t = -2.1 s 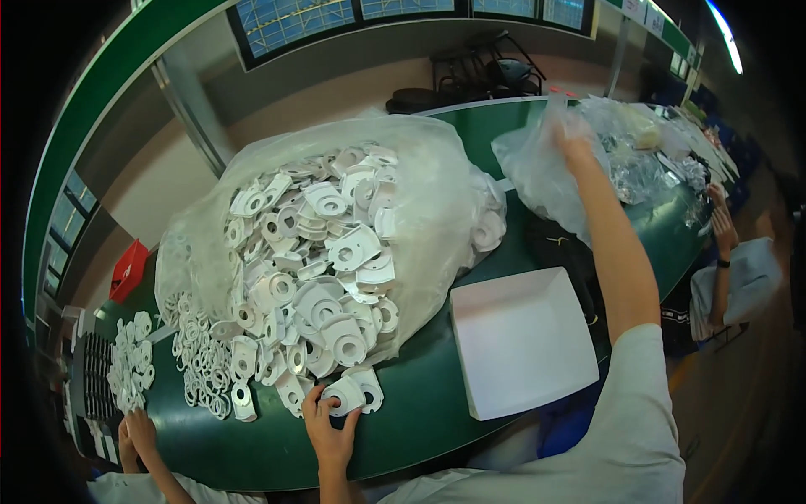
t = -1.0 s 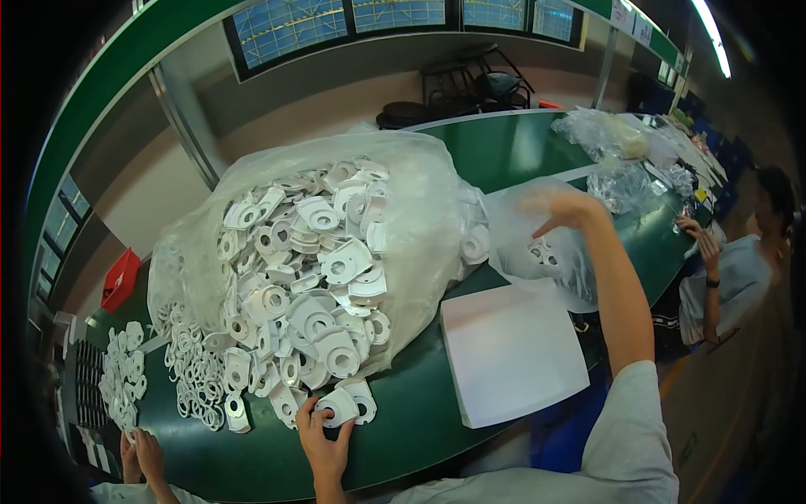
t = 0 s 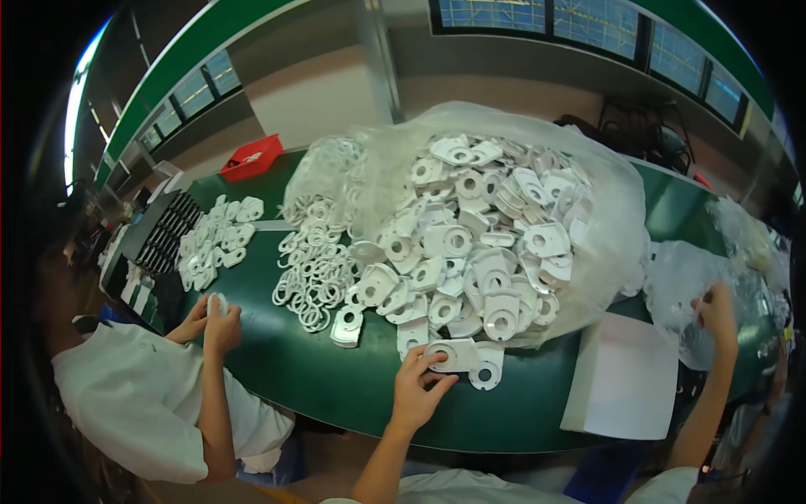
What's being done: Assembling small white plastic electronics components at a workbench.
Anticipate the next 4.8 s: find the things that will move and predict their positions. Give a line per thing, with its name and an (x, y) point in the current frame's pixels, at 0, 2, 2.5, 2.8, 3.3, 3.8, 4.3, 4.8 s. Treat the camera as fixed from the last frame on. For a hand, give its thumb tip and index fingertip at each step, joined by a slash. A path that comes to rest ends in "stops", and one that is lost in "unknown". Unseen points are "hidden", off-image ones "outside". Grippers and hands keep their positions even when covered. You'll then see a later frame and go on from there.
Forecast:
white plastic plate with round hole: (451, 355) (482, 397) (472, 398) (485, 401) (481, 404) (477, 406) (481, 403) (477, 389)
white C-shaped clip ring: hidden hidden hidden hidden hidden (313, 277) (328, 273) (439, 492)
left hand: (449, 373)/(446, 358) (465, 388)/(471, 377) (465, 382)/(461, 368) (402, 353)/(397, 343) (330, 295)/(326, 295) (316, 268)/(317, 265) (331, 263)/(333, 259) (388, 356)/(389, 357)
right hand: (701, 293)/(705, 286) (490, 398)/(484, 383) (479, 401)/(476, 386) (488, 398)/(484, 391) (486, 403)/(483, 398) (485, 402)/(481, 397) (485, 399)/(482, 393) (481, 387)/(478, 383)

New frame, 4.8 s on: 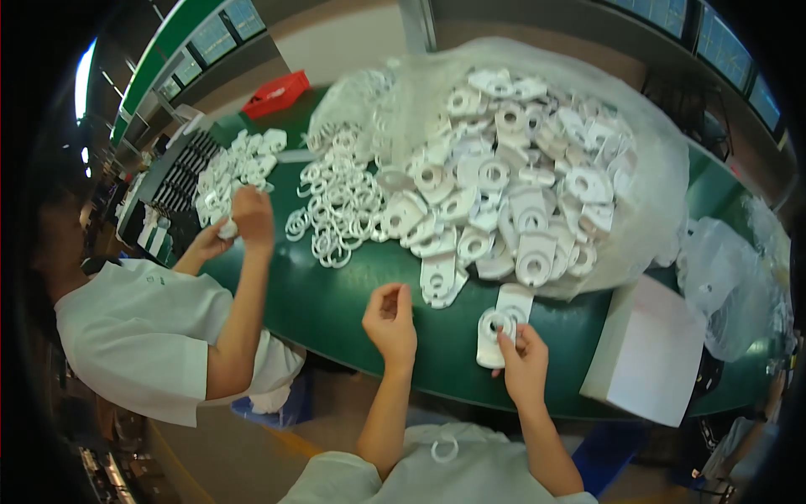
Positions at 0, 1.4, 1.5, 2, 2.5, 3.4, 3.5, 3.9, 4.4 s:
white plastic plate with round hole: (495, 338) (494, 335) (495, 335) (489, 343) (492, 345) (494, 350) (494, 350) (497, 353) (494, 357)
white C-shaped clip ring: (445, 449) (502, 325) (505, 326) (495, 335) (501, 332) (500, 340) (501, 340) (505, 343) (499, 348)
left hand: (402, 293)/(403, 294) (489, 347)/(496, 342) (489, 350)/(495, 344) (483, 330)/(477, 326) (482, 320)/(477, 313) (480, 341)/(478, 326) (480, 343)/(479, 326) (482, 349)/(484, 329) (478, 344)/(481, 334)
right hand: (499, 335)/(497, 331) (506, 340)/(497, 327) (505, 342)/(497, 328) (509, 341)/(494, 331) (516, 339)/(498, 330) (492, 357)/(499, 329) (492, 357)/(499, 329) (495, 360)/(500, 332) (491, 364)/(496, 337)

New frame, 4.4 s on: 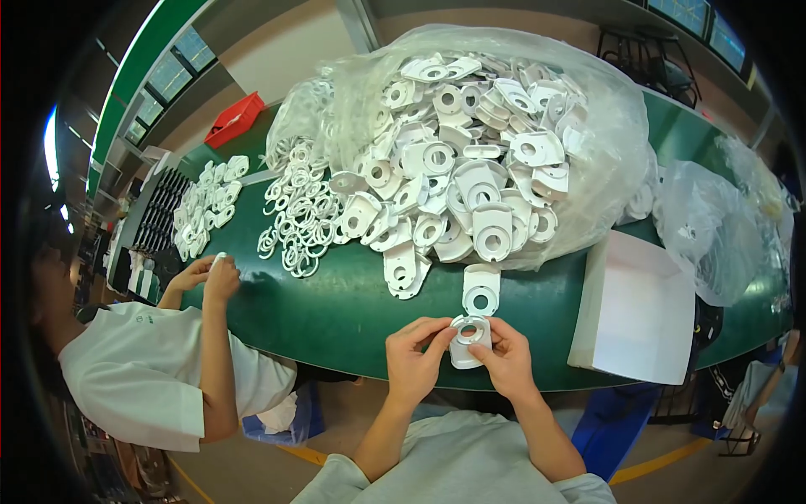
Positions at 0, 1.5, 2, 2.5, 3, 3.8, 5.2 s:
white plastic plate with round hole: (470, 341) (486, 372) (490, 407) (485, 368) (493, 358) hidden (613, 280)
white plastic plate with round hole: (399, 267) (399, 267) (399, 267) (399, 267) (399, 267) (399, 266) (431, 340)
left hand: (451, 331)/(452, 320) (467, 371)/(467, 355) (476, 438)/(464, 418) (479, 370)/(468, 336) (492, 365)/(478, 329) (407, 281)/(391, 265) (416, 320)/(421, 305)
right hand: (468, 348)/(470, 321) (486, 374)/(485, 361) (483, 434)/(483, 415) (498, 358)/(482, 358) (505, 354)/(487, 349) (660, 317)/(672, 287) (704, 240)/(701, 244)

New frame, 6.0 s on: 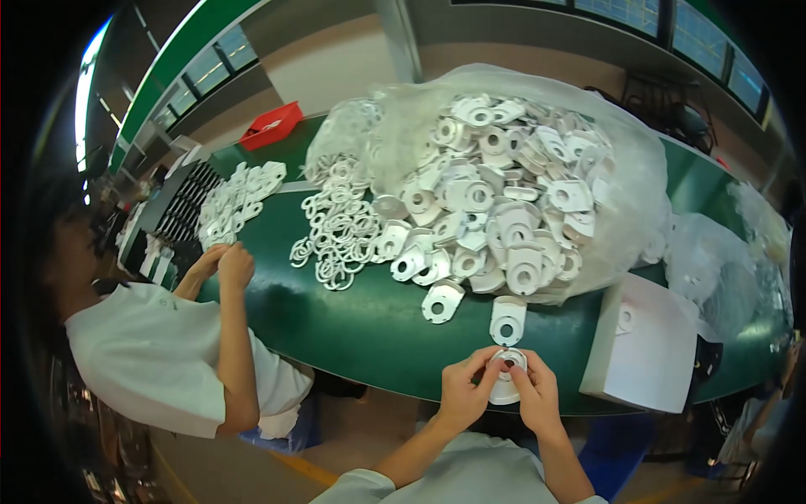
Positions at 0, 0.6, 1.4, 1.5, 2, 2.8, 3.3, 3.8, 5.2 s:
white plastic plate with round hole: (506, 377) (506, 374) (505, 359) (505, 360) (505, 365) (506, 366) (504, 370) (510, 370) (499, 381)
white C-shaped clip ring: hidden (349, 284) (504, 348) (504, 349) (505, 355) (506, 356) (504, 361) (508, 361) hidden
left hand: (496, 359)/(499, 347) (346, 286)/(341, 283) (484, 351)/(482, 345) (486, 354)/(483, 349) (490, 363)/(484, 350) (492, 368)/(493, 347) (485, 359)/(489, 352) (491, 359)/(493, 352) (483, 371)/(486, 361)
right hand: (512, 366)/(506, 354) (512, 364)/(502, 358) (514, 354)/(506, 337) (506, 362)/(505, 337) (502, 372)/(511, 334) (504, 374)/(513, 332) (503, 375)/(500, 355) (517, 362)/(508, 353) (503, 374)/(496, 373)

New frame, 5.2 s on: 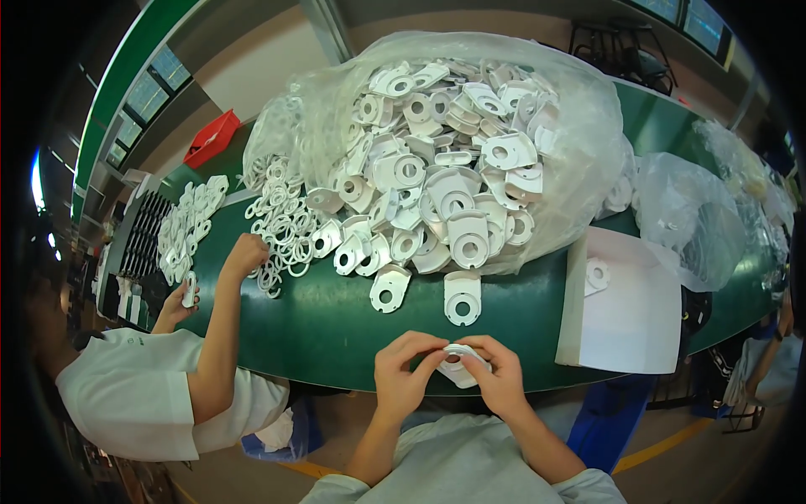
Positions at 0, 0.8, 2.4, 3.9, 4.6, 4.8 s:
white plastic plate with round hole: (462, 365) (498, 389) (640, 331) (602, 344) stops
white plastic plate with round hole: (389, 289) (389, 289) (389, 289) (481, 347) (474, 360) (476, 356)
small round ring insert: hidden hidden hidden (479, 348) (459, 356) (460, 353)
left hand: (444, 357)/(444, 346) (465, 404)/(464, 397) (409, 317)/(391, 294) (452, 335)/(472, 325) (375, 311)/(369, 308) (317, 258)/(307, 256)
right hand: (467, 357)/(458, 357) (487, 411)/(484, 400) (636, 340)/(636, 310) (503, 371)/(503, 357) (465, 364)/(454, 355) (465, 357)/(456, 354)

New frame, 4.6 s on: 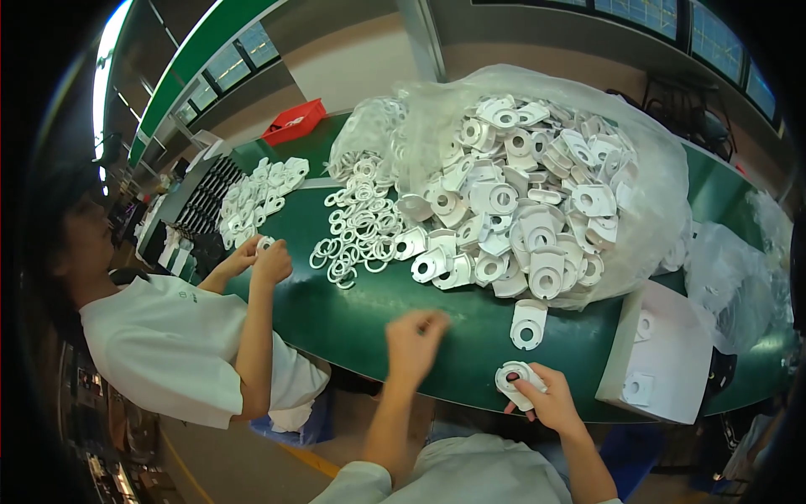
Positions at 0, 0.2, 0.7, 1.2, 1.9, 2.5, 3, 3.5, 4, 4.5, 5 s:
white plastic plate with round hole: (520, 384) (522, 382) (521, 378) (522, 364) (527, 364) (527, 361) (528, 364) (528, 366) (534, 370) (533, 373) (528, 376)
white C-shaped clip ring: hidden hidden hidden (461, 344) (455, 381) (529, 349) (530, 351) (530, 355) (539, 362) (539, 366) (529, 365)
small round ring insert: (513, 377) (514, 374) (514, 369) (520, 352) (528, 353) hidden hidden hidden hidden hidden hidden
left hand: (444, 321)/(438, 316) (395, 259)/(386, 255) (362, 240)/(363, 239) (447, 345)/(446, 342) (455, 369)/(456, 358) (508, 350)/(511, 343) (514, 349)/(514, 342) (513, 354)/(512, 345) (519, 371)/(525, 360) (517, 375)/(525, 365) (509, 362)/(510, 350)
right hand: (517, 384)/(508, 375) (519, 378)/(510, 374) (521, 375)/(513, 370) (531, 362)/(518, 348) (538, 360)/(522, 348) (552, 350)/(523, 344) (528, 370)/(521, 348) (528, 372)/(521, 351) (527, 380)/(528, 355) (527, 382)/(527, 360) (529, 380)/(521, 359)

